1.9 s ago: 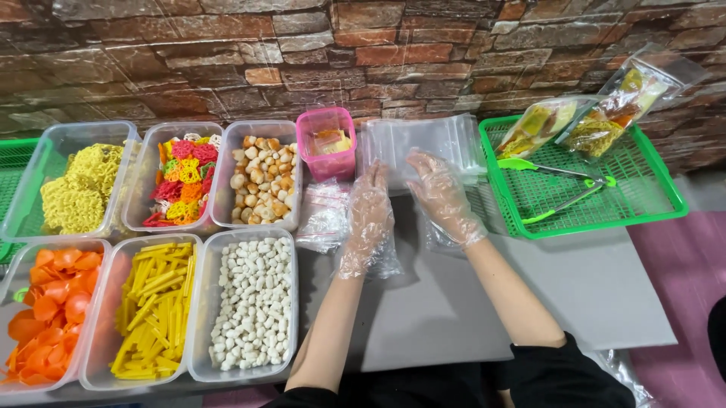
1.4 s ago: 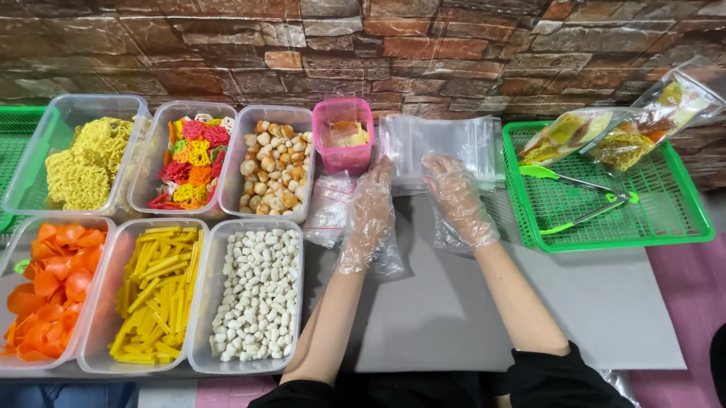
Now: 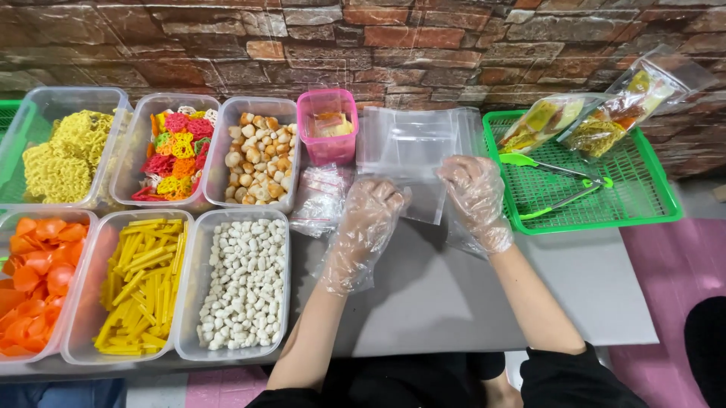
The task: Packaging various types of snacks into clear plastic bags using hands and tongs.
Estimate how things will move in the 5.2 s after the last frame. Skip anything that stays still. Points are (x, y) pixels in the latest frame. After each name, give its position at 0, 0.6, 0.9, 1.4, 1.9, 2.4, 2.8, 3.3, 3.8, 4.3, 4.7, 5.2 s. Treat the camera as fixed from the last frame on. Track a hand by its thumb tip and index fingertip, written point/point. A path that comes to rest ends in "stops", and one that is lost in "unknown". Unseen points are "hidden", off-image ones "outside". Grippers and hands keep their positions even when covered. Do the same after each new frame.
clear plastic zip bag: (415, 176) (422, 151) (434, 147) (432, 156) (430, 146) (432, 144) (433, 143) (437, 138) (437, 137) (436, 138) (428, 140) (411, 142)
left hand: (403, 203)/(395, 204) (368, 206)/(377, 185) (402, 179)/(416, 144) (394, 170)/(400, 166) (417, 194)/(402, 158) (415, 194)/(400, 166) (415, 191)/(403, 167) (421, 189)/(410, 155) (421, 190)/(412, 154) (415, 187)/(408, 163) (418, 188)/(410, 169) (428, 195)/(422, 190)
right hand: (437, 173)/(444, 174) (453, 161)/(460, 159) (462, 172)/(449, 161) (434, 190)/(429, 176) (434, 200)/(420, 181) (419, 205)/(412, 186) (422, 205)/(416, 195) (427, 197)/(429, 181) (428, 199)/(431, 180) (435, 203)/(439, 179) (436, 200)/(434, 188) (437, 203)/(434, 195)

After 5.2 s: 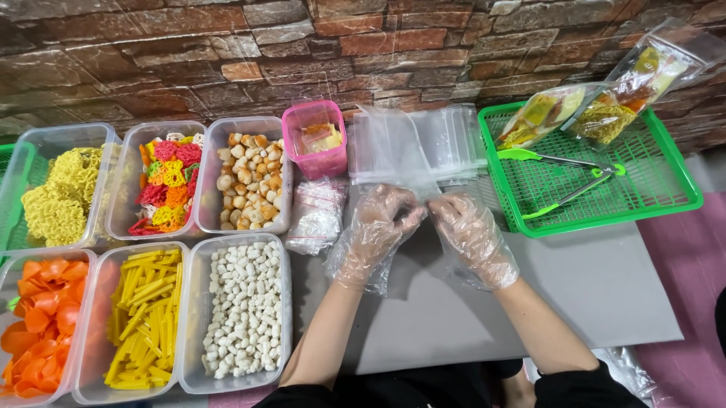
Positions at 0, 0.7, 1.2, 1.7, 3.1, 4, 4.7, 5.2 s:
clear plastic zip bag: (399, 153) (431, 138) (411, 143) (405, 163) (411, 160) (420, 160) (411, 164) (410, 171)
green-tipped metal tongs: (569, 175) (569, 175) (569, 175) (569, 175) (569, 175) (569, 175) (536, 207) (474, 252)
left hand: (422, 207)/(415, 202) (415, 203)/(409, 195) (423, 205)/(413, 203) (413, 211)/(397, 203) (407, 223)/(410, 194) (410, 202)/(416, 180) (410, 198)/(413, 176) (408, 209)/(403, 202)
right hand: (434, 211)/(430, 204) (423, 195)/(431, 197) (431, 200)/(419, 188) (422, 221)/(422, 215) (442, 210)/(431, 200) (580, 194)/(544, 147) (537, 221)/(524, 186) (466, 265)/(460, 240)

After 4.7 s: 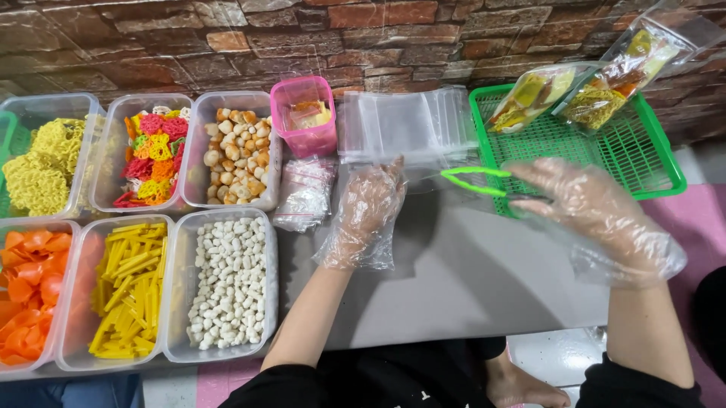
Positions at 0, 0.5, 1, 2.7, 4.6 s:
clear plastic zip bag: (399, 142) (398, 149) (415, 160) (412, 170) (412, 168)
green-tipped metal tongs: (522, 187) (459, 233) (440, 230) (418, 186) (418, 177)
left hand: (398, 177)/(401, 154) (395, 187)/(390, 180) (404, 207)/(404, 174) (437, 236)/(433, 213) (446, 236)/(442, 228)
right hand: (521, 200)/(510, 166) (451, 244)/(447, 220) (433, 218)/(434, 213) (430, 212)/(431, 196) (429, 224)/(437, 181)

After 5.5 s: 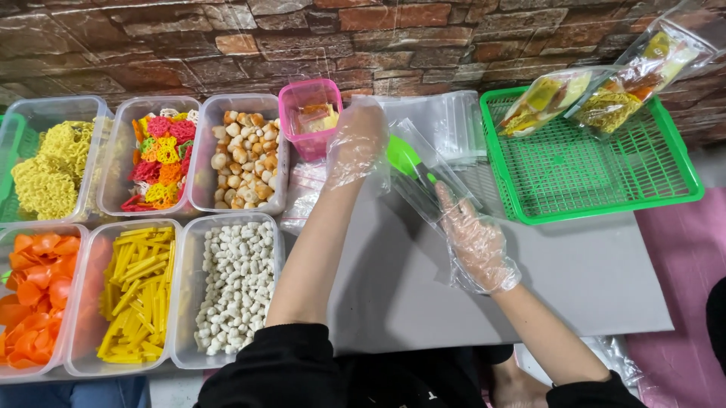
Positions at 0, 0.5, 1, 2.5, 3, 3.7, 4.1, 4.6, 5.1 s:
clear plastic zip bag: (429, 176) (425, 176) (421, 177) (407, 177) (416, 181) (412, 184) (407, 202) stops
green-tipped metal tongs: (431, 187) (428, 185) (422, 186) (549, 214) (567, 170) (564, 172) (574, 170) stops
left hand: (373, 120)/(373, 123) (368, 143)/(362, 127) (338, 126)/(349, 114) (438, 194)/(462, 169) (436, 198)/(456, 174) (475, 211)/(462, 157) (445, 143)/(447, 146) (316, 162)/(320, 163) (125, 154)/(127, 152)
right hand: (450, 221)/(439, 193) (447, 220)/(438, 187) (436, 226)/(424, 199) (611, 255)/(600, 219) (613, 194)/(608, 158) (607, 177)/(599, 148) (483, 171)/(473, 161) (335, 185)/(326, 180) (155, 163)/(146, 162)

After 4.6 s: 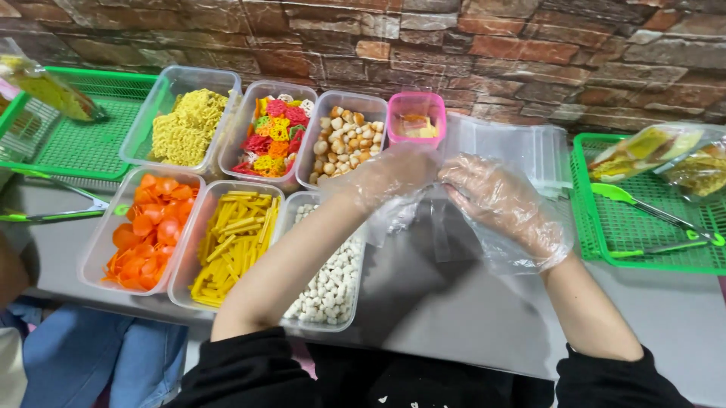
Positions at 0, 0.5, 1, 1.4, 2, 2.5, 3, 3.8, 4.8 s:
clear plastic zip bag: (488, 230) (488, 230) (488, 230) (488, 230) (488, 230) (488, 230) (488, 230) (479, 209) (503, 142)
clear tub of dried noodles: (185, 120) (185, 120) (191, 123) (179, 107) (242, 92) (433, 185) (514, 306) (541, 301) (524, 230)
dried yellow noodle block: hidden hidden hidden hidden hidden (455, 170) (529, 289) (556, 284) (542, 219)
left hand: (419, 165)/(419, 167) (261, 126)/(263, 124) (149, 115)/(145, 120) (137, 89)/(126, 109) (169, 62)/(175, 66) (382, 121)/(374, 127) (505, 223)/(499, 244) (510, 185)/(502, 181) (472, 123)/(481, 116)
right hand: (448, 185)/(440, 180) (299, 136)/(292, 133) (216, 131)/(206, 123) (220, 112)/(216, 118) (274, 105)/(267, 114) (487, 209)/(449, 218) (532, 366)/(536, 368) (555, 369)/(560, 359) (542, 276)/(537, 260)

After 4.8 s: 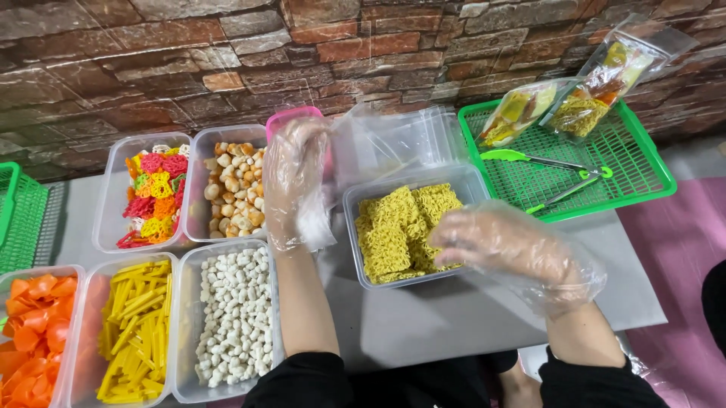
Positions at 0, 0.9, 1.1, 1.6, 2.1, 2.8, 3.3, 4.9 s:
clear plastic zip bag: (369, 147) (371, 175) (372, 185) (372, 184) (348, 183) (344, 181) (335, 186) (339, 205)
green-tipped metal tongs: (552, 179) (552, 179) (552, 179) (552, 179) (552, 179) (550, 179) (508, 221) (528, 179)
left hand: (324, 141)/(330, 132) (344, 146)/(359, 130) (394, 184)/(379, 137) (423, 222)/(399, 134) (329, 177)/(332, 178) (339, 169)/(339, 170) (330, 171)/(341, 175) (373, 245)/(395, 172)
right hand: (436, 273)/(430, 256) (429, 193)/(400, 187) (420, 199)/(398, 168) (421, 200)/(402, 154) (526, 194)/(526, 138) (568, 195)/(525, 160) (485, 254)/(448, 204) (506, 204)/(479, 182)

